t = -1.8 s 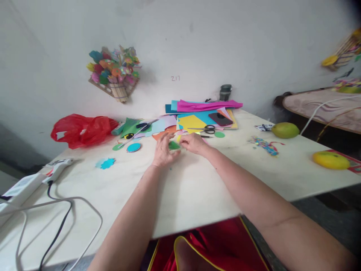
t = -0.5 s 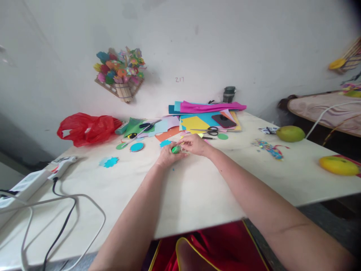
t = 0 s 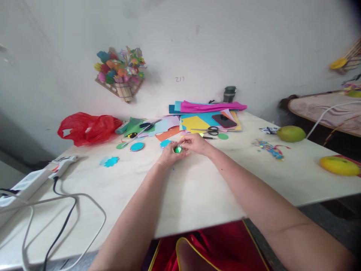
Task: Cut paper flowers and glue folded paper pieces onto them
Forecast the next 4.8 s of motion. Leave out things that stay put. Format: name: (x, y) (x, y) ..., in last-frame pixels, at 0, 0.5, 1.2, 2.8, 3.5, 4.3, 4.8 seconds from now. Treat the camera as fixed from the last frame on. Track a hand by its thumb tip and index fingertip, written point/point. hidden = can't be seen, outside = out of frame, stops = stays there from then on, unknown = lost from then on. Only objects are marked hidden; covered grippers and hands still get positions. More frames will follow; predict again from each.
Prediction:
green clay packet: (178, 150) (177, 148) (178, 149) (173, 144) (175, 146) (208, 135) (211, 140)
left hand: (189, 154)/(184, 150) (188, 150)/(183, 151) (190, 152)/(184, 149) (180, 138)/(178, 144) (182, 140)/(184, 138) (157, 143)/(157, 143) (162, 144)/(159, 139)
right hand: (181, 145)/(178, 145) (183, 145)/(179, 144) (182, 147)/(181, 149) (176, 154)/(174, 147) (176, 150)/(178, 150) (208, 139)/(211, 135) (185, 146)/(180, 135)

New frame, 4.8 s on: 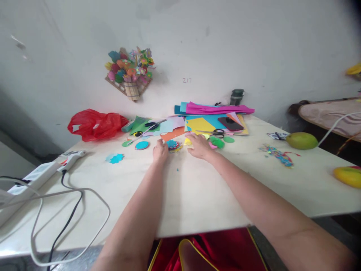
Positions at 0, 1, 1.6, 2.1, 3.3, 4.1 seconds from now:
white hot glue gun: (72, 160) (72, 160) (71, 159) hidden (158, 143) (161, 147)
left hand: (166, 144)/(164, 139) (141, 136)/(144, 137) (79, 166)/(72, 164) unknown
right hand: (190, 147)/(185, 136) (166, 152)/(158, 145) (128, 176)/(126, 173) (130, 176)/(127, 173) (171, 150)/(169, 149) (177, 141)/(175, 143)

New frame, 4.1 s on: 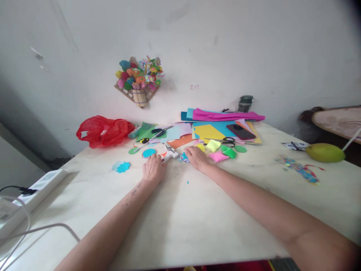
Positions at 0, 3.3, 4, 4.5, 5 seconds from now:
lilac and pale blue paper sheets: (179, 132) (178, 121) (176, 122) stops
left hand: (165, 163)/(161, 161) (182, 133)/(177, 127) stops
right hand: (186, 149)/(184, 152) (192, 130)/(191, 130) unknown

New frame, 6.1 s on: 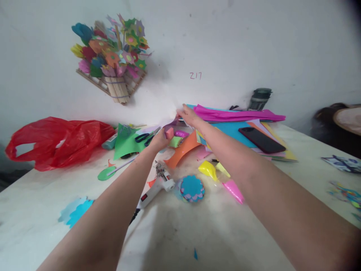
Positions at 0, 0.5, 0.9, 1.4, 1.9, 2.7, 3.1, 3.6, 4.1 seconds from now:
white hot glue gun: (158, 184) (158, 184) (158, 184) (158, 184) (158, 184) (158, 184) (161, 184) (158, 182) (165, 191)
bunch of white glue sticks: (178, 108) (211, 109) (213, 100) (283, 141) (303, 169) (328, 178) (325, 178) outside outside
lilac and pale blue paper sheets: (162, 123) (161, 129) (163, 138) stops
left hand: (170, 140)/(166, 128) (179, 143)/(180, 133) (185, 150)/(185, 135) (216, 170)/(211, 148) (226, 185)/(221, 160) (186, 173)/(183, 162) (151, 180)/(147, 168) (157, 186)/(149, 177) (165, 182)/(158, 169)
right hand: (175, 109)/(177, 110) (202, 102)/(202, 102) (207, 117)/(206, 118) (271, 151)/(265, 150) (305, 169)/(290, 161) (316, 170)/(302, 167) (316, 170)/(307, 169) (289, 178)/(280, 175) (280, 181)/(264, 178)

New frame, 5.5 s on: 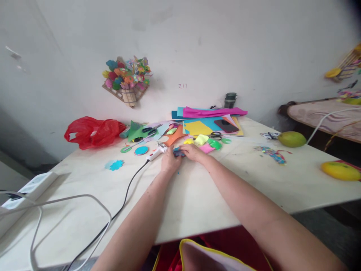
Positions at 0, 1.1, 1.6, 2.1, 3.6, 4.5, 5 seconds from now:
left hand: (179, 156)/(174, 146) (176, 146)/(175, 150) (181, 149)/(177, 153) (176, 152)/(177, 147) (177, 152)/(175, 158) (177, 153)/(174, 153) (177, 148)/(174, 150)
right hand: (182, 151)/(176, 152) (182, 141)/(179, 144) (180, 145)/(183, 147) (185, 149)/(183, 148) (198, 142)/(197, 145) (202, 139)/(197, 138) (198, 143)/(194, 139)

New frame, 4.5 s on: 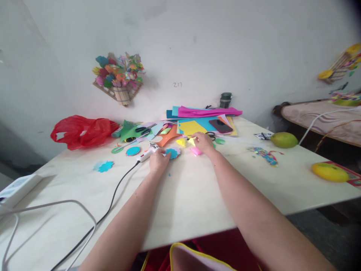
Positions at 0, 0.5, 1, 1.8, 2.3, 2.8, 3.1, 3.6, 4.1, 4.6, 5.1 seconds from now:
blue paper flower: (171, 154) (171, 147) stops
bright yellow clay packet: (181, 142) (181, 142) (181, 142) (177, 138) (170, 140) (174, 141) (175, 142) (176, 144) (179, 147) (178, 147) (177, 145)
left hand: (170, 154)/(167, 153) (169, 148)/(166, 151) (172, 148)/(168, 140) (171, 144)/(168, 147) (171, 144)/(167, 147) (170, 143)/(167, 147) (171, 143)/(169, 147) (172, 144)/(169, 147) (176, 146)/(171, 150) (174, 145)/(171, 148) (173, 144)/(168, 147)
right hand: (196, 139)/(191, 138) (192, 144)/(188, 139) (187, 142)/(187, 143) (184, 138)/(187, 139) (180, 137)/(179, 140) (179, 139)/(179, 142) (179, 142)/(178, 142) (181, 144)/(179, 143) (177, 153)/(175, 145) (176, 151)/(172, 145) (178, 147)/(174, 147)

